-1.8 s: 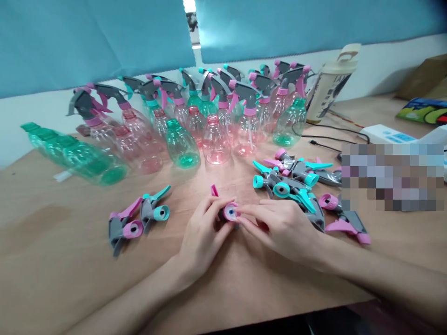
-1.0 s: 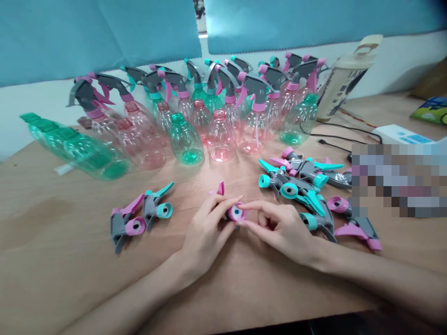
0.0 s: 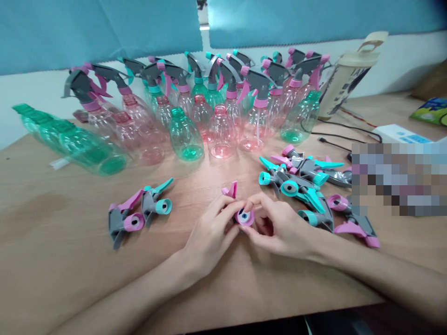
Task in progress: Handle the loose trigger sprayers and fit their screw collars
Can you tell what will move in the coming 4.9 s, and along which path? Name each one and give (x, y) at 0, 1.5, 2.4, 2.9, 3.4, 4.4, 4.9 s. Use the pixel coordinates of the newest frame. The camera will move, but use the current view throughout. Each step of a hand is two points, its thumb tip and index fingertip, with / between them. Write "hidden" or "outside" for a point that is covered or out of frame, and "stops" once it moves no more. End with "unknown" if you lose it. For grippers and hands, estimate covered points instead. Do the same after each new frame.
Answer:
small white washer: (245, 217) (251, 220) (249, 221) (250, 210) (256, 206) (247, 218) (246, 217)
right hand: (248, 228)/(246, 215) (261, 212)/(260, 221) (256, 233)/(249, 227) (255, 222)/(253, 220) (257, 203)/(258, 221) (261, 213)/(258, 184) (261, 219)/(253, 192)

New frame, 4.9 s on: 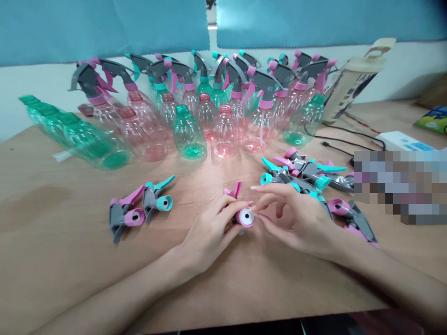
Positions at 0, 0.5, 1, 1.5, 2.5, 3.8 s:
right hand: (262, 219)/(255, 191) (256, 215)/(248, 191) (253, 216)/(245, 191) (250, 219)/(244, 191) (254, 218)/(255, 200) (262, 219)/(255, 219)

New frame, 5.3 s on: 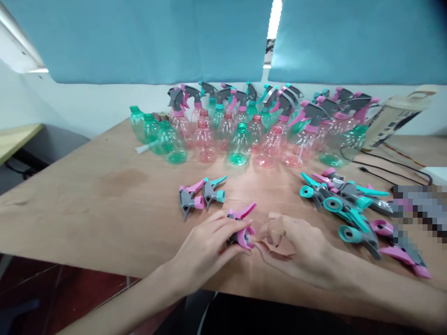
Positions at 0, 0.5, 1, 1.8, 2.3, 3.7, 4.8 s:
pink and gray trigger sprayer: (239, 233) (186, 184) (189, 180) (205, 177) (191, 177) (197, 173) (197, 173)
teal and gray trigger sprayer: (317, 193) (317, 193) (317, 193) (317, 193) (309, 191) (286, 202) (272, 202)
small white washer: (248, 238) (192, 185) hidden hidden hidden hidden hidden
small white washer: hidden hidden hidden hidden hidden (306, 203) (287, 203)
left hand: (248, 247)/(250, 225) (191, 192)/(195, 177) (199, 185)/(211, 177) (230, 183)/(222, 165) (197, 193)/(203, 185) (305, 217)/(305, 203) (282, 208)/(287, 194)
right hand: (261, 241)/(275, 249) (242, 231)/(241, 231) (288, 225)/(280, 223) (336, 219)/(328, 197) (297, 205)/(296, 200) (306, 214)/(310, 202) (299, 219)/(290, 207)

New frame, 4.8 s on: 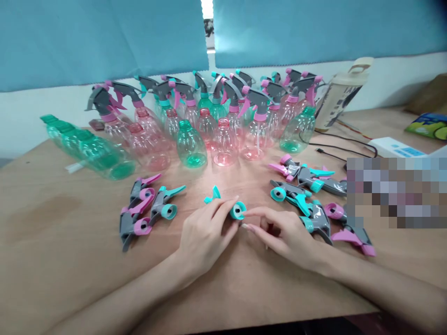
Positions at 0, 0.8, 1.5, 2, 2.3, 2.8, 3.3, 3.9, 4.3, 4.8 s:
teal and gray trigger sprayer: (230, 208) (234, 207) (232, 208) (232, 210) (236, 210) (238, 213) stops
small white washer: (238, 210) (242, 209) (240, 210) (240, 212) (243, 213) (246, 216) (247, 216) (248, 218) (249, 217) (252, 212)
left hand: (235, 217)/(238, 200) (242, 221)/(244, 199) (241, 219)/(240, 204) (243, 219)/(244, 205) (240, 221)/(247, 204) (244, 226)/(253, 207) (244, 226)/(253, 208) (244, 226)/(253, 210) (246, 228)/(254, 210) (249, 229)/(252, 209)
right hand: (251, 228)/(241, 215) (250, 233)/(240, 209) (252, 229)/(242, 210) (246, 233)/(239, 214) (247, 228)/(242, 213) (248, 234)/(243, 217) (247, 234)/(244, 214) (246, 236)/(250, 219) (253, 225)/(248, 225) (262, 218)/(255, 220)

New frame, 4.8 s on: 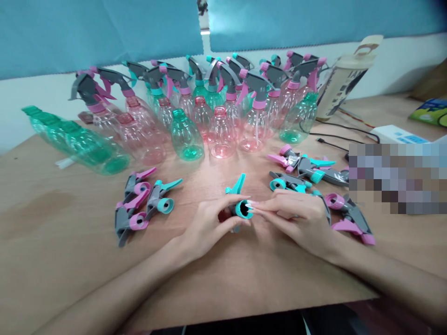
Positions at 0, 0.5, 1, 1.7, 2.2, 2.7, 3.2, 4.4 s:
teal and gray trigger sprayer: (237, 207) (238, 209) (239, 215) (240, 218) (240, 215) (234, 213) (236, 214) (149, 201)
small white washer: (250, 205) (246, 212) (249, 218) (250, 221) (249, 218) (244, 216) (245, 217) (147, 207)
left hand: (247, 221)/(250, 201) (249, 223)/(250, 205) (254, 233)/(251, 207) (256, 237)/(254, 211) (255, 236)/(255, 211) (243, 224)/(245, 206) (250, 233)/(247, 211) (136, 210)/(156, 195)
right hand: (261, 210)/(254, 212) (253, 217)/(251, 223) (260, 219)/(252, 217) (257, 225)/(251, 220) (261, 223)/(253, 216) (252, 219)/(248, 214) (255, 221)/(250, 221) (234, 249)/(235, 230)

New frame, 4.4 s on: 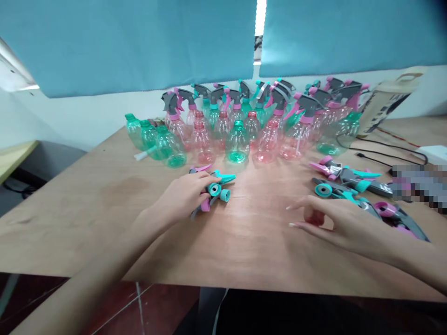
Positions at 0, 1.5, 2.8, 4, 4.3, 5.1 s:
teal and gray trigger sprayer: (212, 186) (220, 178) stops
teal and gray trigger sprayer: (337, 193) (325, 180) (277, 192) (281, 200) (282, 200) (286, 204)
small white washer: hidden (316, 171) (281, 186) (282, 191) (284, 190) hidden
left hand: (209, 190)/(223, 180) (319, 178)/(316, 170) (279, 194)/(280, 178) (275, 192)/(283, 185) (279, 193)/(285, 187) (283, 197)/(282, 192)
right hand: (297, 226)/(293, 214) (363, 219)/(349, 205) (295, 217)/(278, 197) (285, 200)/(292, 194) (288, 201)/(293, 195) (292, 187)/(292, 199)

